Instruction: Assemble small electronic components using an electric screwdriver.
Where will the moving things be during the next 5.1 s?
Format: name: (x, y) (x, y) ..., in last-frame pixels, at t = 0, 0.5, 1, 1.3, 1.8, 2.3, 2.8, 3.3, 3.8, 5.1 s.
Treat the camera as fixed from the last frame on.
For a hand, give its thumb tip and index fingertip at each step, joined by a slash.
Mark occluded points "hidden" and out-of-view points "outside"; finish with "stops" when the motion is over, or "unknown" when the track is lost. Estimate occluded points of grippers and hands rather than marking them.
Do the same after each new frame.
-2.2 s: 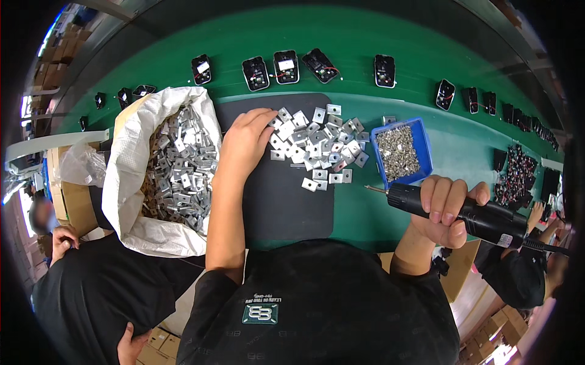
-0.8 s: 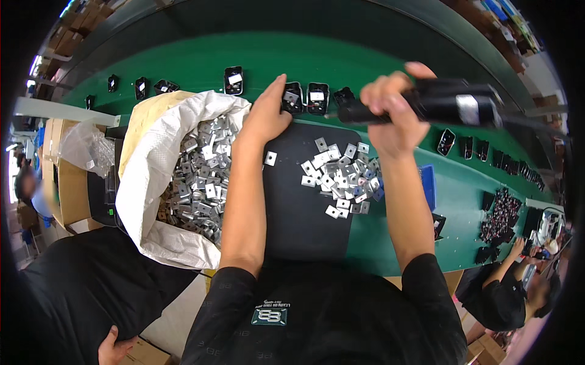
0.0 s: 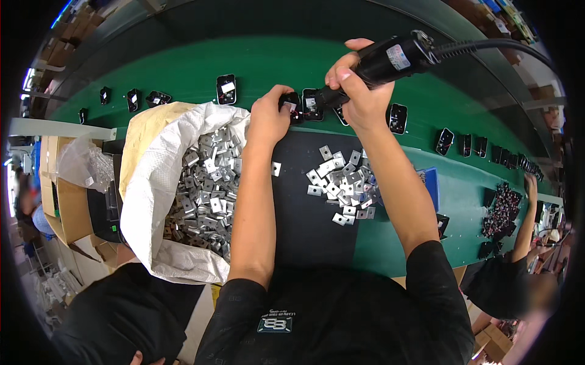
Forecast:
black electric screwdriver: (375, 68) (378, 64) (369, 60) (327, 54) (323, 58) (313, 62) (309, 65) (473, 103) (478, 224) (471, 248)
black plastic housing: (291, 107) (289, 105) (290, 106) (291, 110) (289, 110) (288, 108) (285, 105) (283, 105) (294, 119) (294, 119)
left hand: (288, 105)/(289, 90) (287, 105)/(285, 92) (291, 118)/(279, 83) (301, 125)/(285, 90) (298, 123)/(284, 89) (296, 121)/(284, 92) (294, 118)/(279, 92) (277, 118)/(268, 71) (415, 201)/(415, 198) (386, 228)/(386, 223)
right hand: (338, 71)/(347, 44) (340, 67)/(348, 40) (328, 67)/(337, 36) (293, 68)/(299, 44) (287, 72)/(294, 48) (278, 79)/(285, 58) (278, 81)/(282, 58) (442, 94)/(457, 44) (467, 209)/(484, 196) (474, 264)/(498, 228)

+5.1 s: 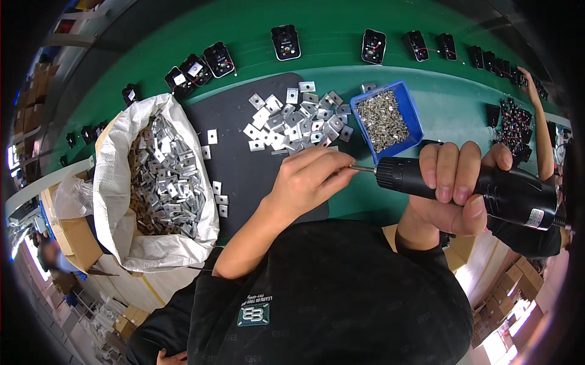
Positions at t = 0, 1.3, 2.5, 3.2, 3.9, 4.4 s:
black electric screwdriver: (466, 187) (454, 187) (447, 197) (446, 199) (449, 210) (443, 198)
left hand: (351, 169)/(347, 163) (340, 167)/(336, 162) (347, 190)/(342, 178) (343, 185)/(349, 171) (341, 187)/(349, 168) (326, 184)/(334, 152)
right hand: (475, 214)/(508, 151) (445, 220)/(485, 181) (444, 237)/(468, 221) (443, 238)/(471, 219) (449, 251)/(484, 236) (438, 239)/(465, 222)

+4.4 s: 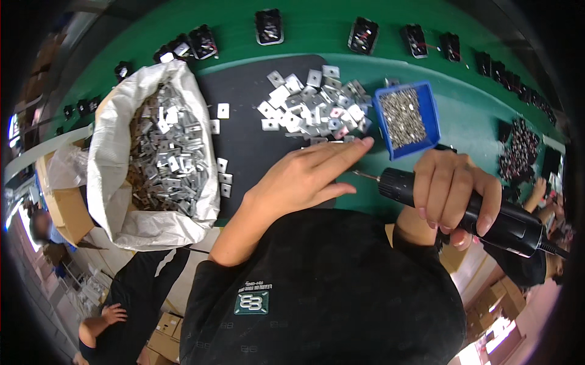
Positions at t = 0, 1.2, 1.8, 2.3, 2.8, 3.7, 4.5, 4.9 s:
black electric screwdriver: (462, 206) (466, 193) (466, 199) (457, 200) (427, 211) (415, 235) (495, 180) (490, 144)
black plastic housing: (203, 42) (203, 42) (204, 58) (287, 181) (315, 180) (320, 177) (270, 21) (248, 27)
black plastic housing: (269, 27) (269, 27) (269, 27) (269, 27) (269, 27) (269, 27) (235, 33) (227, 35)
small metal bracket: hidden (196, 47) (205, 57) (287, 171) (316, 175) (322, 167) (270, 61) (250, 24)
left hand: (340, 175)/(354, 144) (194, 49)/(191, 47) (196, 57)/(190, 47) (294, 173)/(302, 151) (310, 162)/(325, 155) (312, 149)/(329, 150) (276, 8)/(279, 1) (234, 24)/outside
right hand: (451, 245)/(480, 233) (446, 220)/(473, 198) (445, 227)/(472, 206) (454, 238)/(492, 210) (425, 253)/(468, 213) (377, 254)/(416, 239) (499, 196)/(533, 175) (475, 125)/(501, 109)

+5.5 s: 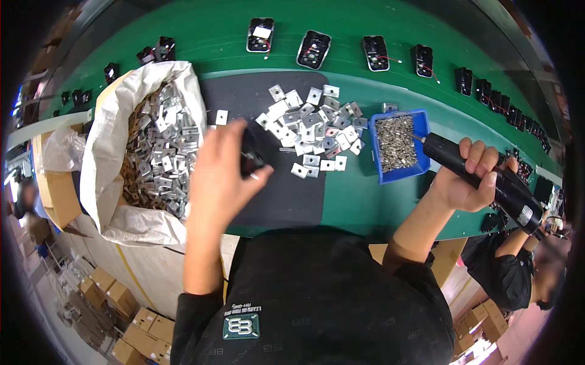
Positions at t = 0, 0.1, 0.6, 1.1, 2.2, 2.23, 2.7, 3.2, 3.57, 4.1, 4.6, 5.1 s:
black electric screwdriver: (484, 177) (483, 171) (477, 181) (479, 188) (479, 191) (478, 192) (486, 215) (489, 219) (485, 230) (474, 250) (462, 250) (435, 218)
black plastic housing: (250, 153) (261, 169) stops
small metal bracket: hidden (261, 122) (262, 118) (254, 129) (260, 161) stops
left hand: (259, 166)/(238, 120) (270, 185)/(255, 141) (267, 124)/(262, 109) (255, 137)/(249, 130) (261, 160)/(255, 127) (263, 156)/(256, 121) (392, 176)/(404, 161) (395, 171)/(400, 159) (394, 191)/(397, 174) (375, 206)/(379, 189) (359, 200)/(358, 189) (268, 192)/(254, 139)
right hand: (490, 176)/(514, 157) (488, 170)/(511, 151) (479, 178)/(503, 158) (483, 191)/(509, 169) (480, 194)/(506, 167) (480, 197)/(507, 169) (492, 239)/(521, 212) (496, 242)/(526, 219) (494, 263)/(524, 236) (477, 290)/(519, 265) (461, 285)/(504, 257) (436, 249)/(479, 203)

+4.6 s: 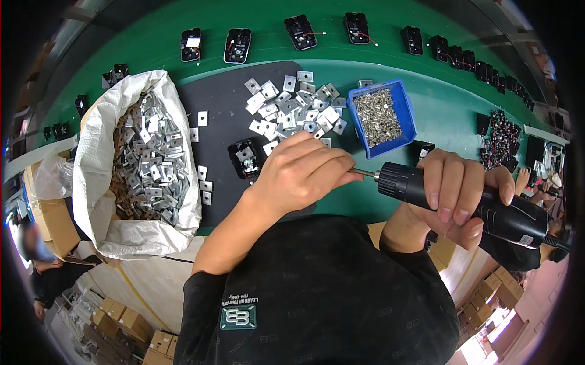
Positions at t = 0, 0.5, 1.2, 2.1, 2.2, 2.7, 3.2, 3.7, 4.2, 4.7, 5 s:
black electric screwdriver: (464, 200) (428, 172) (411, 179) (408, 184) (415, 179) (471, 138) (451, 112) (481, 166) (487, 190) (466, 208) (463, 212)
black plastic housing: (247, 158) (245, 160) (305, 163) (310, 164) (310, 155) (238, 37) (223, 45) stops
small metal bracket: (245, 154) (244, 156) (302, 158) (256, 70) (252, 62) (236, 34) (226, 38) (213, 44) stops
left hand: (350, 176)/(346, 163) (258, 186)/(236, 133) (312, 183)/(304, 134) (321, 184)/(313, 135) (317, 177)/(313, 127) (241, 56)/(233, 19) (267, 62)/(256, 22) (385, 141)/(390, 123) (383, 161)/(383, 143) (356, 185)/(353, 167) (354, 193)/(354, 175)
right hand: (472, 237)/(509, 198) (436, 204)/(470, 147) (407, 209)/(451, 161) (373, 213)/(407, 182) (390, 217)/(438, 179) (455, 126)/(479, 103) (431, 96)/(454, 74) (490, 179)/(514, 150) (501, 218)/(528, 183) (478, 250)/(517, 221) (465, 258)/(503, 238)

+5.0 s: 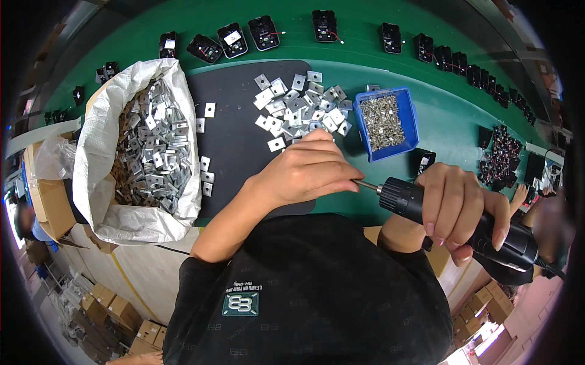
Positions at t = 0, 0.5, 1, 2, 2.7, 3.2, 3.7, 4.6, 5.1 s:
black electric screwdriver: (460, 217) (456, 213) (443, 179) (446, 167) (453, 175) (470, 198) (463, 198) (460, 188) (465, 192)
black plastic housing: (205, 48) (205, 48) (205, 48) (205, 48) (180, 50) (358, 71) (380, 89) (390, 93) (390, 93)
black plastic housing: (263, 33) (263, 33) (263, 33) (263, 33) (263, 33) (263, 33) (263, 33) (223, 33) (372, 78)
left hand: (354, 193)/(355, 176) (345, 187)/(351, 173) (334, 175)/(337, 146) (250, 94)/(243, 90) (169, 53)/(161, 52) (335, 64)/(327, 56) (368, 86)/(361, 78) (236, 55)/(216, 32) (357, 103)/(358, 68)
right hand: (459, 263)/(497, 245) (452, 253)/(485, 237) (445, 208)/(477, 163) (442, 184)/(464, 148) (444, 186)/(466, 153) (463, 213)/(484, 186) (456, 211)/(477, 184) (455, 198)/(473, 169) (455, 205)/(476, 178)

